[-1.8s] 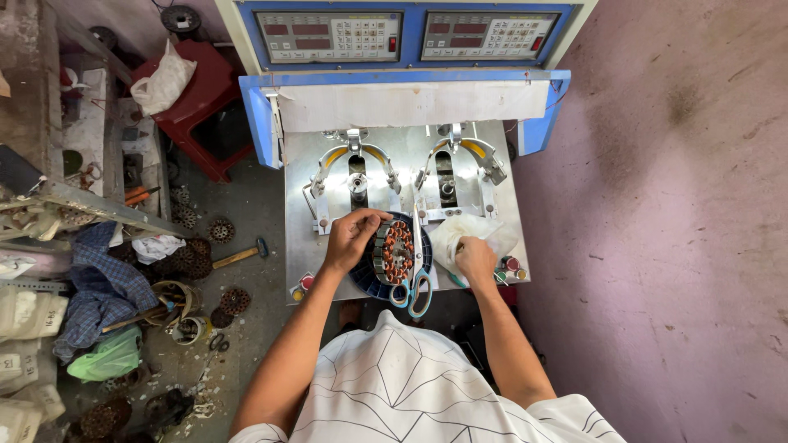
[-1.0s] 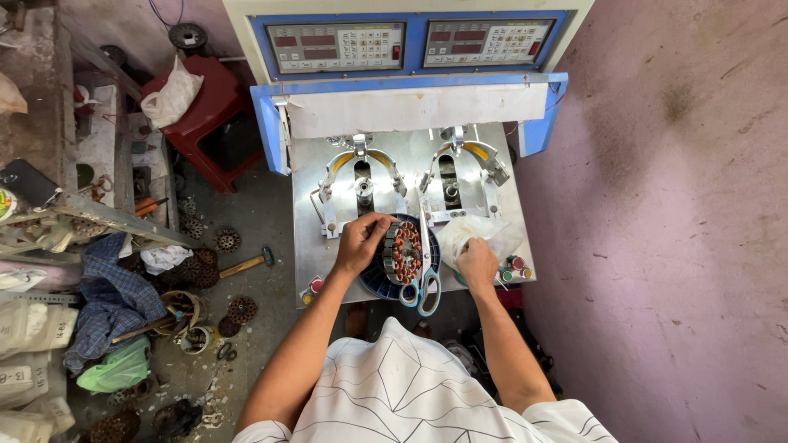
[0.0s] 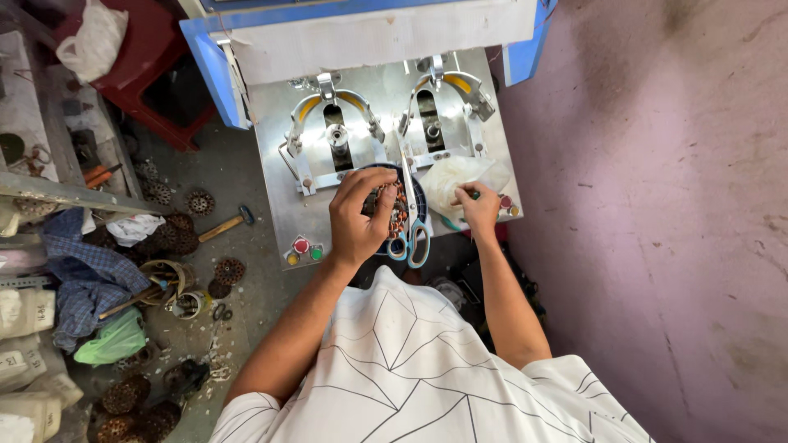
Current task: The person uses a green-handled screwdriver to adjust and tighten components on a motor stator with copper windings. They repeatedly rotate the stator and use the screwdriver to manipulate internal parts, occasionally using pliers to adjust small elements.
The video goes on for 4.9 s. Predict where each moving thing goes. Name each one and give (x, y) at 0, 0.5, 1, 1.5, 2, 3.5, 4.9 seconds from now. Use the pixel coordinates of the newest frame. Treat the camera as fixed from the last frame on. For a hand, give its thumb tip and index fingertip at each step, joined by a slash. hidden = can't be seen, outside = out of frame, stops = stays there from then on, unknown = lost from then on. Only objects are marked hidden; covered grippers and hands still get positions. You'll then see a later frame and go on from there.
blue-handled scissors: (411, 217) (411, 217) (411, 217) (409, 208) (401, 247) (406, 227) (378, 183)
green-handled screwdriver: (474, 194) (469, 213) (435, 226) (422, 255) (409, 288) hidden (393, 243)
small white insulation paper piece: (457, 202) (432, 202) (386, 185) (360, 159) (365, 157) (362, 156) (363, 210)
left hand: (390, 186)/(390, 177) (428, 203)/(425, 193) (382, 188)/(387, 181) (353, 161)/(356, 151) (359, 156)/(362, 148) (359, 161)/(362, 151) (356, 211)/(360, 205)
right hand: (457, 188)/(459, 186) (442, 197)/(445, 198) (404, 215)/(415, 209) (398, 239)/(416, 229) (376, 280)/(383, 261) (388, 266)/(402, 260) (372, 220)/(370, 208)

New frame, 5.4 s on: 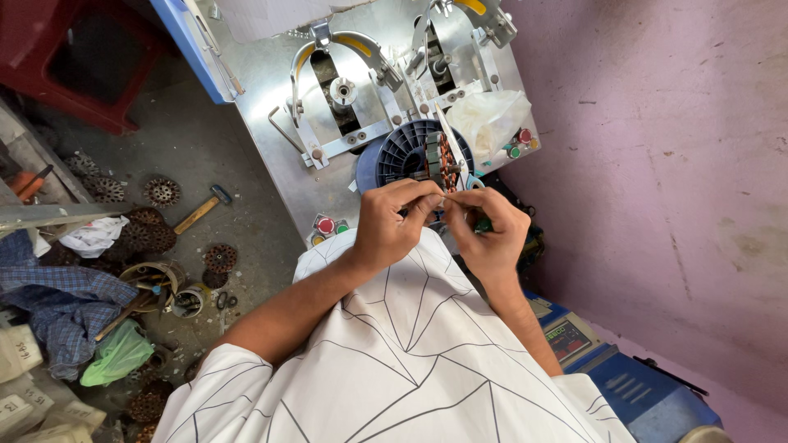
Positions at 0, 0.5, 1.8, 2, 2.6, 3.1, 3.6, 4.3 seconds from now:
copper-wound motor stator: (442, 161) (442, 161) (442, 161) (442, 161) (442, 161) (442, 161) (442, 161) (436, 181)
left hand: (437, 194)/(438, 191) (447, 216)/(452, 207) (442, 208)/(446, 198) (442, 207)/(447, 200) (441, 205)/(442, 200) (444, 219)/(443, 189) (435, 212)/(434, 195) (434, 195)/(447, 167)

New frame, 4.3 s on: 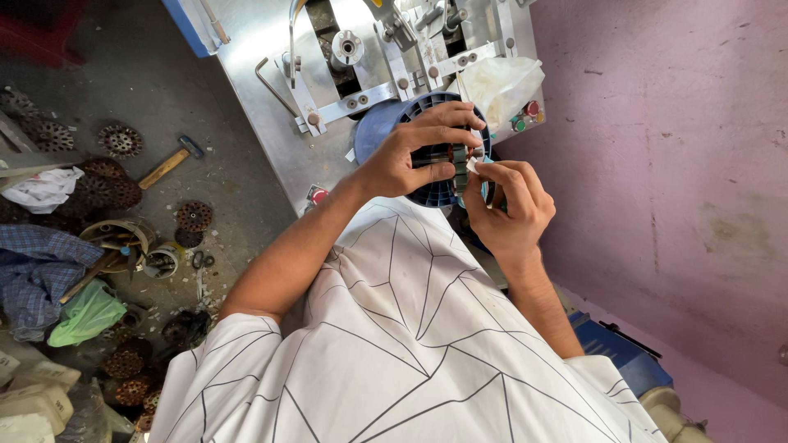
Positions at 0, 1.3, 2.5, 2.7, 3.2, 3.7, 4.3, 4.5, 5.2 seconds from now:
copper-wound motor stator: (462, 160) (458, 163) (450, 170) (447, 171) (448, 151) (449, 149) (451, 152) stops
green-handled screwdriver: hidden (513, 186) hidden hidden (524, 140) (531, 155) (531, 164) (525, 170) (525, 176)
left hand: (458, 175)/(477, 145) (452, 183)/(476, 142) (446, 189)/(466, 143) (445, 189)/(461, 144) (444, 173)/(467, 133) (461, 182)/(460, 153) stops
right hand: (474, 173)/(481, 166) (473, 167)/(475, 158) (464, 180)/(465, 167) (458, 176)/(456, 165) (526, 146)/(540, 102) (501, 154)/(578, 131) (496, 154)/(586, 155) (493, 157)/(579, 165) (495, 161)/(579, 173)

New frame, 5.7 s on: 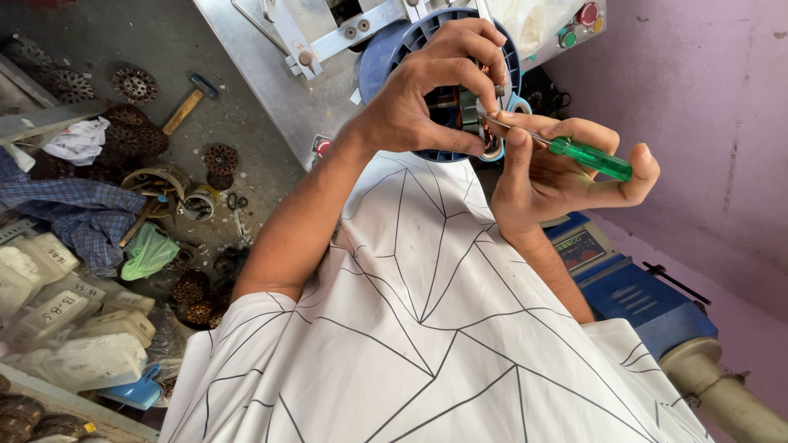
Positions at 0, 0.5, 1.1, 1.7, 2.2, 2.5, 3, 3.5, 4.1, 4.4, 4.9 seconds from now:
copper-wound motor stator: (474, 113) (475, 116) (471, 119) (467, 125) (463, 122) (463, 122) (461, 130) (464, 125) (470, 119) stops
green-handled screwdriver: (560, 145) (554, 147) (602, 94) (523, 91) (520, 92) (521, 90) (518, 88) (522, 92) (576, 96) (555, 123) (584, 87)
left hand: (484, 157)/(485, 118) (484, 159)/(483, 120) (468, 153)/(492, 94) (460, 146)/(479, 86) (459, 148)/(476, 81) (457, 150)/(475, 84) (455, 156)/(473, 95) (458, 150)/(469, 91) (471, 161)/(484, 95) stops
right hand: (525, 125)/(633, 150) (514, 121)/(608, 147) (526, 111)/(548, 91) (486, 115)/(490, 109) (489, 127)/(488, 112) (493, 129)/(493, 115) (487, 130)/(492, 125) (485, 117)/(493, 105) (546, 92)/(674, 46) (523, 109)/(600, 106) (529, 98)/(552, 80)

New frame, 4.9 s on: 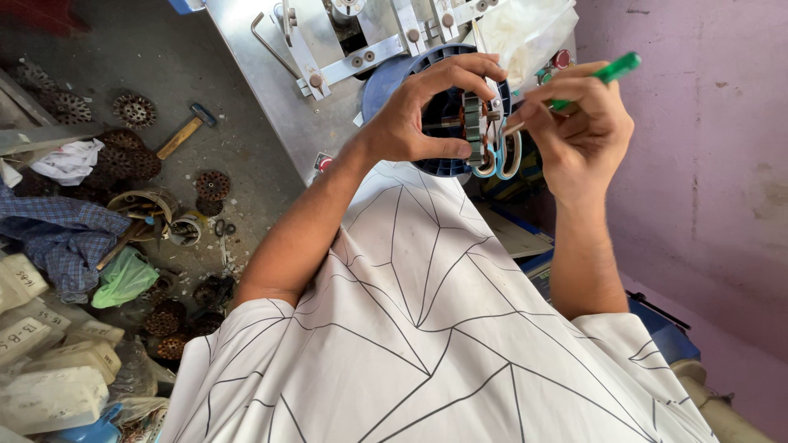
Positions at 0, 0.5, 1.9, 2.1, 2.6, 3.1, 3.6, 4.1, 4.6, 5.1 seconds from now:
green-handled screwdriver: (573, 94) (521, 111) (527, 106) (519, 106) (527, 98) (559, 132) (562, 132) (556, 141) (542, 93) (558, 115)
left hand: (472, 157)/(486, 103) (467, 157)/(486, 102) (467, 142)/(480, 93) (471, 138)/(481, 100) (475, 151)/(488, 89) (486, 170)/(494, 102) (492, 167)/(495, 107) (492, 168)/(496, 106) (492, 169)/(496, 109) (483, 175)/(496, 103)
right hand: (524, 105)/(545, 87) (487, 128)/(496, 120) (496, 129)/(503, 113) (489, 121)/(499, 111) (492, 112)/(508, 97) (517, 125)/(641, 111) (524, 130)/(653, 115) (516, 127)/(613, 126) (504, 115)/(599, 46) (533, 118)/(576, 69)

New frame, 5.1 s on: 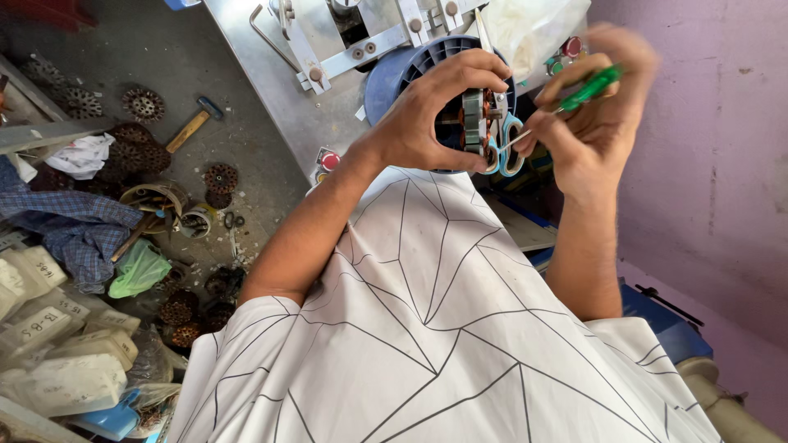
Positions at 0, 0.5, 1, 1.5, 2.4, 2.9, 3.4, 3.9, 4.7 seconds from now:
green-handled screwdriver: (564, 106) (519, 105) (531, 106) (549, 122) (529, 111) (527, 112) (527, 108) (526, 128) (525, 123)
left hand: (485, 168)/(499, 93) (474, 177)/(497, 99) (474, 165)/(496, 94) (468, 157)/(490, 97) (468, 156)/(485, 101) (466, 163)/(498, 97) (463, 163)/(488, 105) (479, 171)/(507, 94) (483, 168)/(509, 90)
right hand: (537, 109)/(583, 57) (482, 132)/(493, 124) (505, 127)/(516, 107) (518, 113)/(594, 95) (492, 124)/(508, 115) (493, 132)/(507, 119) (487, 137)/(507, 122) (496, 135)/(502, 117) (498, 145)/(506, 118)

